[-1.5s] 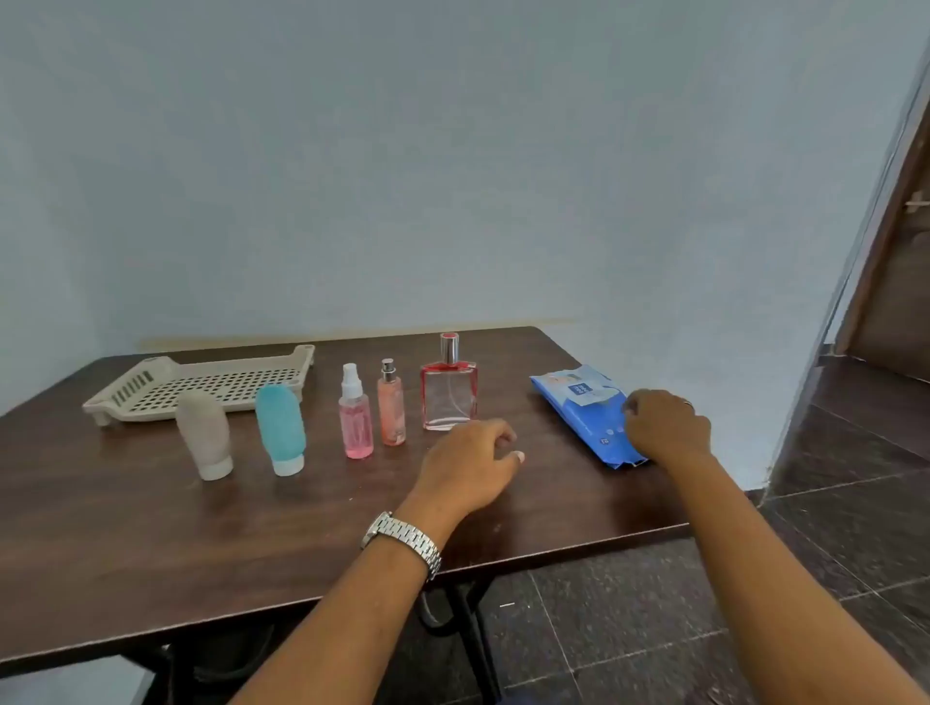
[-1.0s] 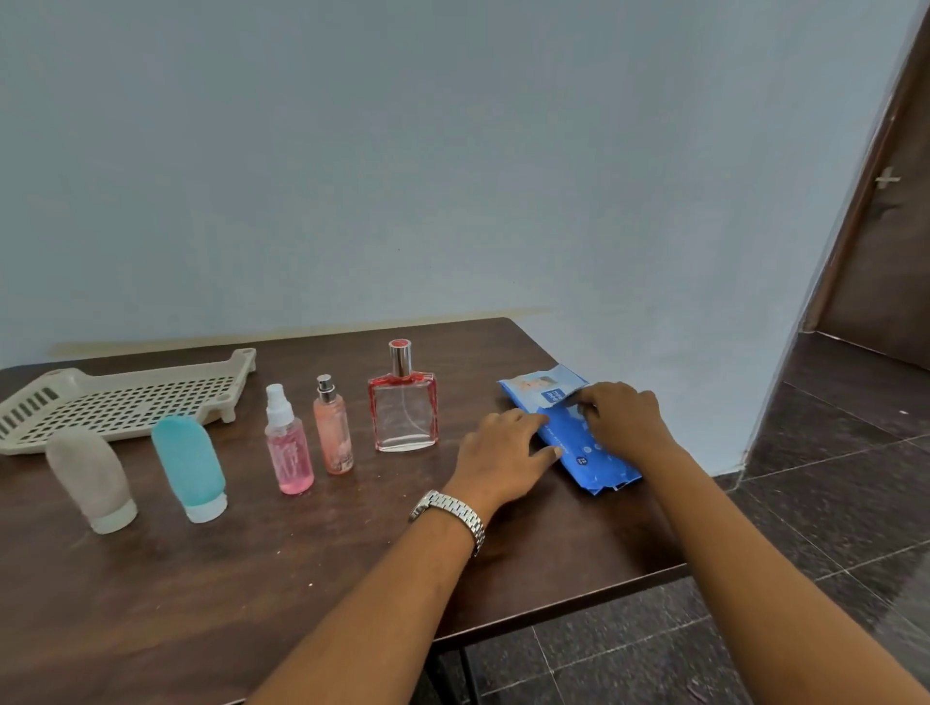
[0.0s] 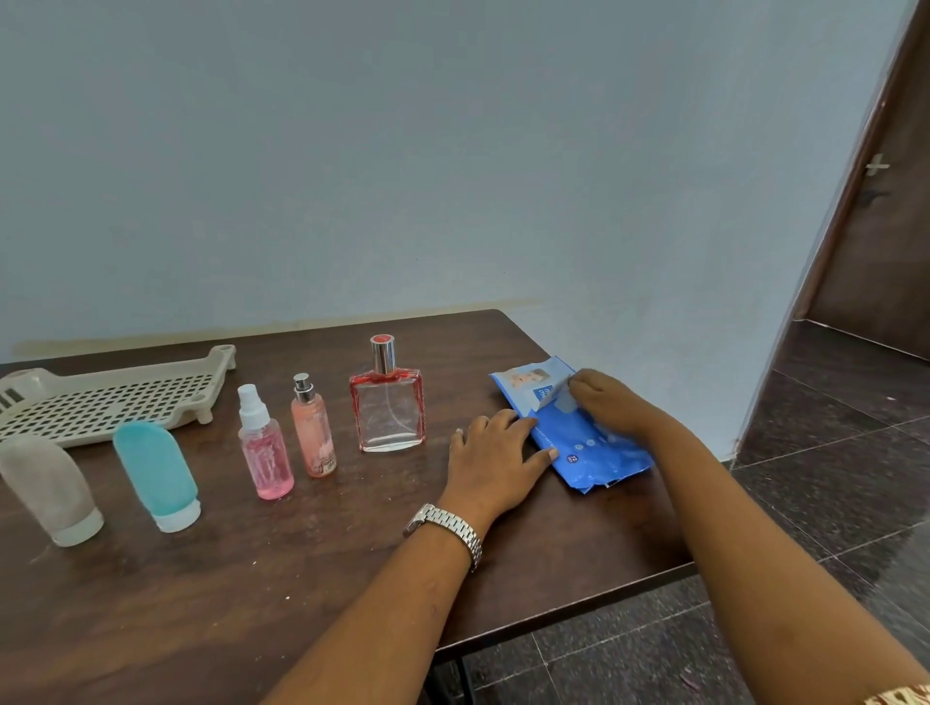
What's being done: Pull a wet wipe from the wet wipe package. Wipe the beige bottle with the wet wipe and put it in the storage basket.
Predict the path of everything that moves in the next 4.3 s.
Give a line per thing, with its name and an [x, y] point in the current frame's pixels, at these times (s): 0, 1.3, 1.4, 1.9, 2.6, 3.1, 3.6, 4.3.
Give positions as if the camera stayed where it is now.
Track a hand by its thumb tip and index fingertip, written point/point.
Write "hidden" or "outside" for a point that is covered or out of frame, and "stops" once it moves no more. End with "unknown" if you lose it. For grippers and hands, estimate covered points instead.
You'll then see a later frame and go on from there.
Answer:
blue wet wipe package: [570, 427] [572, 452] [555, 439] [536, 418] [545, 430] [523, 443] stops
white wet wipe: hidden [563, 379] [560, 372] [578, 343] [583, 403] [403, 447] [125, 580] [58, 568]
left hand: [554, 444]/[533, 411] [581, 445]/[540, 408] [562, 429]/[519, 399] [536, 414]/[494, 392] [531, 408]/[533, 385] [382, 415]/[381, 409] [117, 493]/[107, 452] outside
right hand: [575, 383]/[567, 399] [582, 337]/[592, 340] [583, 335]/[590, 336] [624, 305]/[633, 310] [601, 337]/[603, 313] [446, 444]/[450, 330] [209, 464]/[222, 451] [93, 527]/[87, 493]

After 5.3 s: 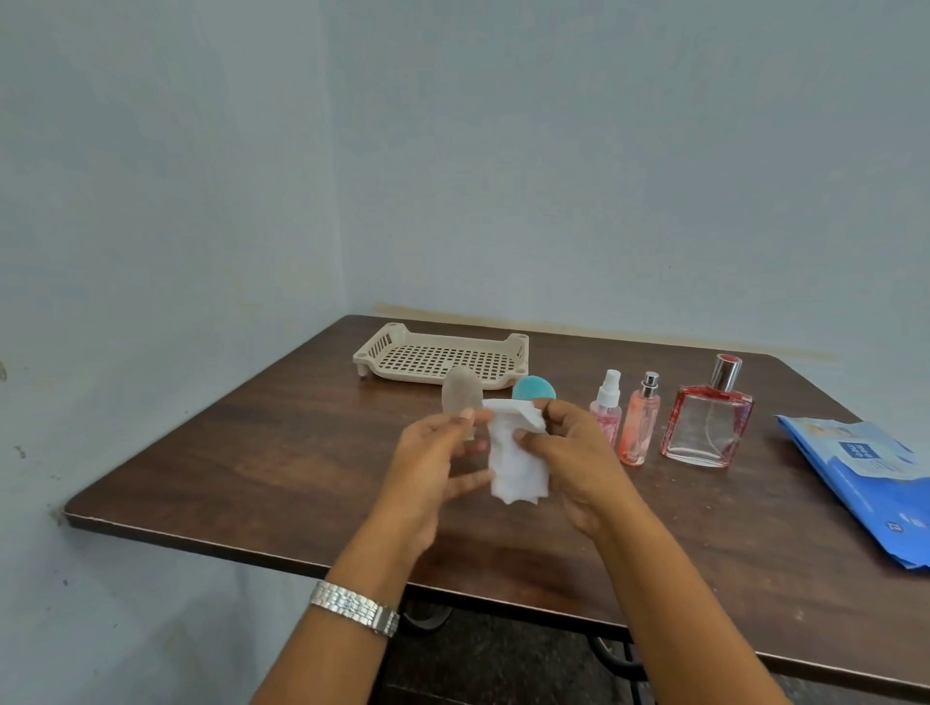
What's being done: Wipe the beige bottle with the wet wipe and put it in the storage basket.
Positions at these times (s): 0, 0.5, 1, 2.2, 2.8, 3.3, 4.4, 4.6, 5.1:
white wet wipe: [516, 452] [543, 454] [691, 488] [699, 472] [697, 498] [706, 511] [716, 465] [688, 477] [681, 443]
beige squeeze bottle: [462, 392] [465, 408] [533, 462] [675, 487] [676, 488] [675, 487] [682, 490] [676, 490] [686, 499]
left hand: [469, 411]/[488, 415] [481, 449]/[451, 400] [568, 516]/[532, 466] [701, 537]/[669, 506] [700, 536]/[672, 508] [699, 533]/[668, 505] [712, 542]/[672, 520] [709, 540]/[674, 517] [709, 544]/[674, 507]
right hand: [513, 432]/[507, 409] [543, 437]/[534, 432] [685, 486]/[685, 453] [708, 483]/[704, 460] [717, 503]/[698, 486] [723, 517]/[698, 502] [727, 458]/[709, 436] [710, 507]/[687, 483] [698, 437]/[669, 418]

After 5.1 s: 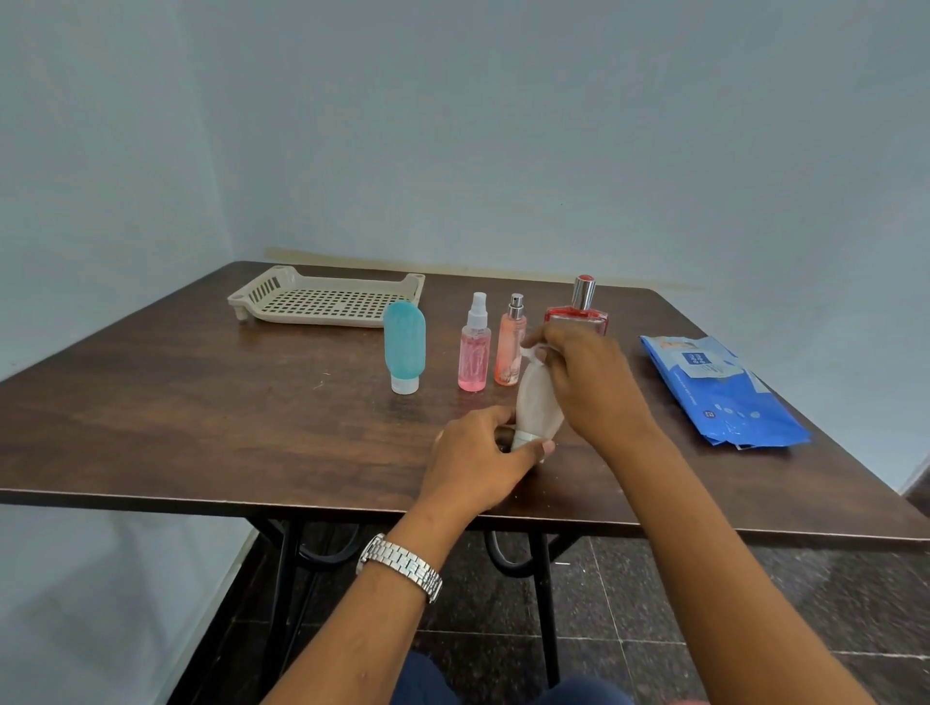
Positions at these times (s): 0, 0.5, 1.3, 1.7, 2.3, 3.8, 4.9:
white wet wipe: [533, 353] [539, 356] [506, 383] [517, 364] [526, 379] [539, 337] [502, 351]
beige squeeze bottle: [536, 403] [540, 403] [514, 416] [511, 422] [525, 405] [488, 348] [503, 364]
left hand: [553, 438]/[530, 413] [550, 437]/[529, 409] [535, 429]/[523, 410] [534, 432]/[497, 395] [539, 428]/[501, 399] [451, 305]/[518, 332] [497, 312]/[537, 336]
right hand: [546, 346]/[524, 332] [543, 350]/[526, 334] [519, 385]/[498, 358] [506, 403]/[486, 390] [544, 388]/[515, 364] [543, 341]/[536, 316] [515, 353]/[501, 340]

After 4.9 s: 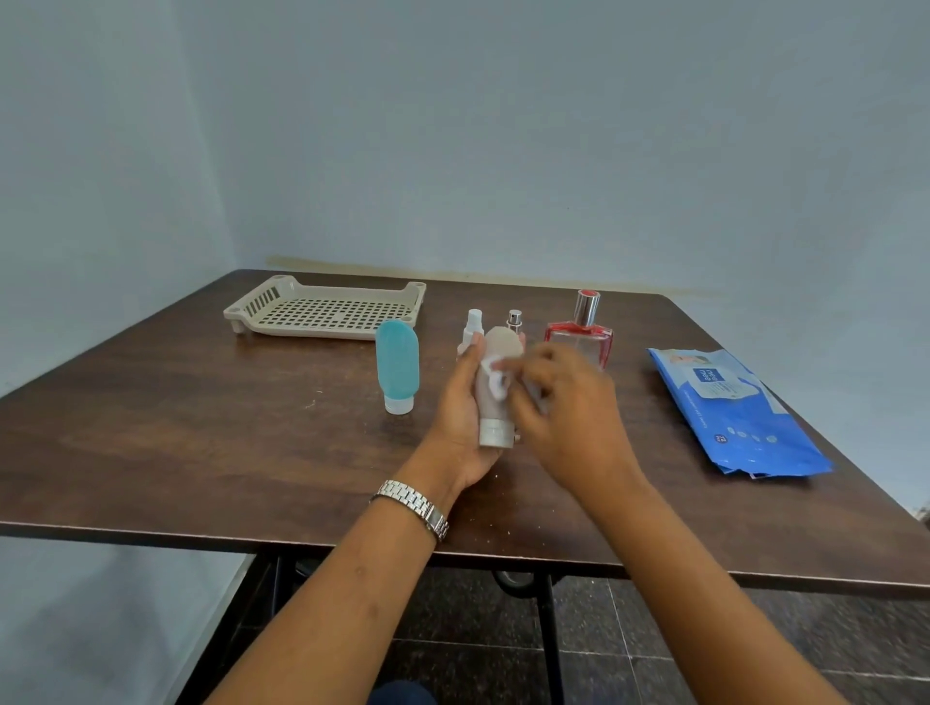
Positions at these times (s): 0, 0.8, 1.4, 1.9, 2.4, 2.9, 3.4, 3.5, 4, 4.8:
white wet wipe: [496, 378] [478, 380] [492, 390] [494, 424] [499, 406] [510, 396] [497, 376] [501, 373] [508, 436] [557, 405]
beige squeeze bottle: [497, 390] [491, 416] [499, 405] [492, 381] [489, 385] [504, 398] [501, 409] [501, 408] [481, 383] [505, 367]
left hand: [491, 335]/[533, 360] [455, 333]/[538, 357] [463, 333]/[540, 366] [454, 332]/[523, 374] [459, 339]/[517, 363] [483, 345]/[527, 366] [486, 341]/[524, 351] [486, 343]/[523, 358] [447, 339]/[501, 365] [491, 333]/[493, 350]
right hand: [509, 380]/[495, 365] [487, 371]/[470, 366] [506, 394]/[490, 377] [520, 441]/[488, 417] [519, 422]/[499, 403] [527, 403]/[507, 386] [514, 379]/[496, 363] [514, 376]/[498, 357] [508, 433]/[500, 412] [553, 419]/[544, 397]

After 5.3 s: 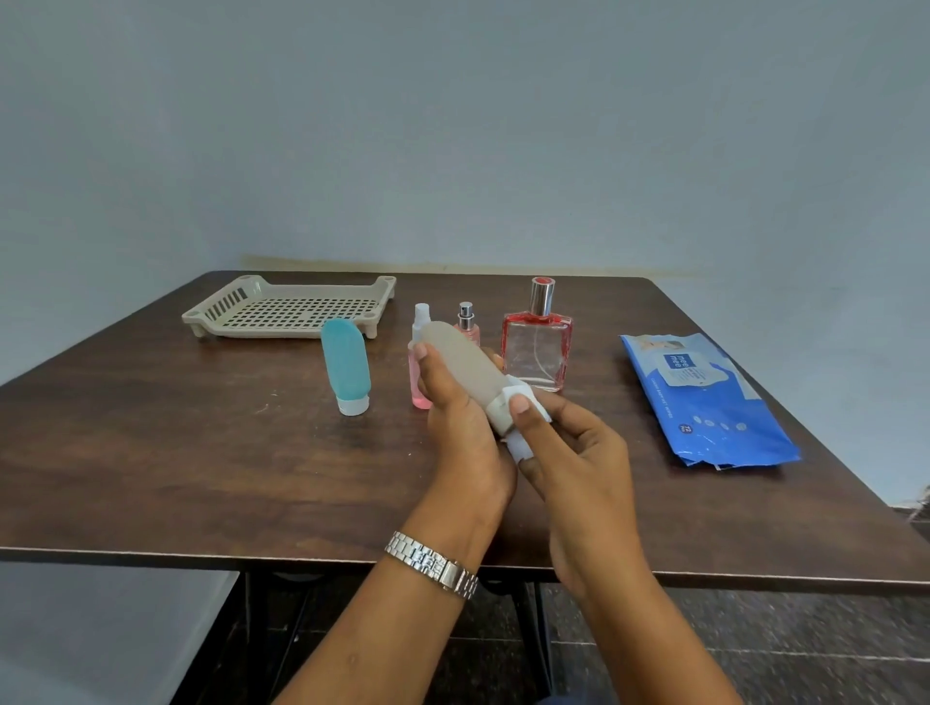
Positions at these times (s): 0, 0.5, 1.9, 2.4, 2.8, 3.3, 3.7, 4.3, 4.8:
white wet wipe: [523, 413] [536, 411] [587, 436] [557, 434] [519, 444] [506, 459] [518, 457] [527, 390] [473, 366]
beige squeeze bottle: [466, 371] [480, 374] [513, 395] [508, 384] [469, 440] [461, 406] [469, 387] [469, 409] [468, 427]
left hand: [423, 343]/[486, 355] [461, 342]/[467, 352] [526, 359]/[515, 362] [453, 325]/[492, 349] [369, 357]/[484, 333] [362, 359]/[448, 353] [373, 339]/[458, 340] [421, 330]/[491, 366] [463, 356]/[486, 372]
right hand: [508, 401]/[506, 386] [533, 397]/[520, 376] [571, 411]/[570, 399] [543, 420]/[523, 413] [509, 417]/[494, 428] [470, 455]/[467, 423] [472, 436]/[494, 439] [538, 357]/[538, 361] [481, 405]/[461, 370]

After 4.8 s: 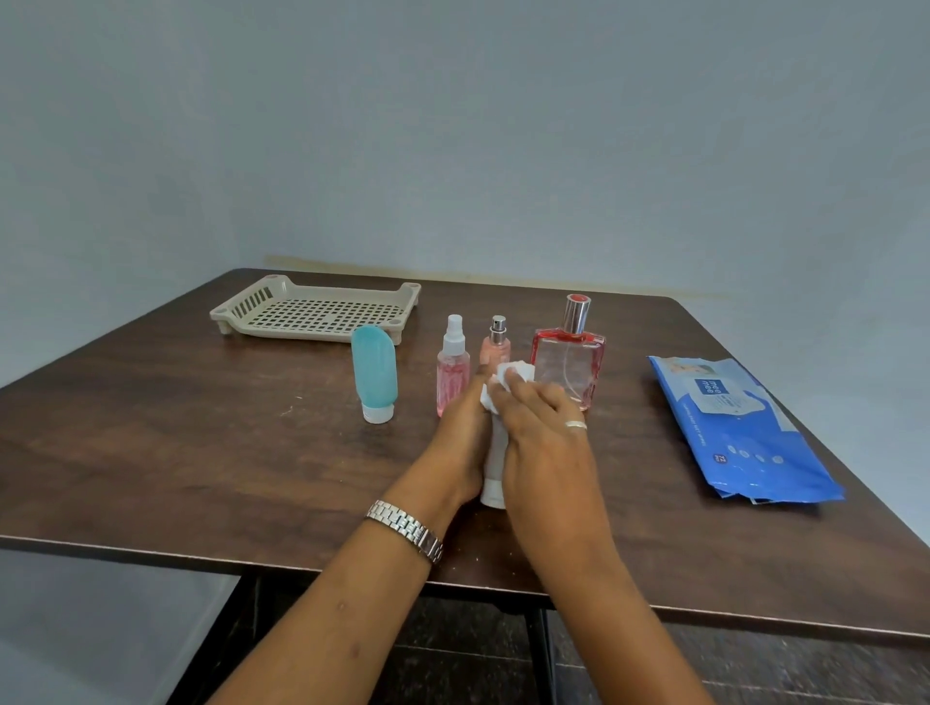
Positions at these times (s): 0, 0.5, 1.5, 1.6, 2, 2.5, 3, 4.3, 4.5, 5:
white wet wipe: [507, 382] [505, 393] [512, 410] [503, 397] [504, 436] [499, 437] [499, 446] [488, 429] [501, 443] [480, 395]
beige squeeze bottle: [496, 443] [502, 443] [504, 442] [496, 448] [498, 429] [490, 420] [484, 422] [486, 408] [491, 420] [485, 426]
left hand: [494, 370]/[518, 388] [491, 352]/[544, 392] [502, 357]/[547, 394] [504, 358]/[540, 395] [484, 347]/[526, 385] [468, 344]/[514, 372] [445, 338]/[507, 367] [459, 341]/[510, 373] [459, 341]/[503, 369] [449, 335]/[504, 365]
right hand: [514, 423]/[494, 385] [526, 434]/[506, 391] [545, 433]/[521, 383] [520, 419]/[499, 381] [538, 466]/[507, 413] [522, 459]/[487, 434] [521, 478]/[487, 436] [485, 462]/[463, 434] [514, 474]/[491, 446] [504, 413]/[481, 383]

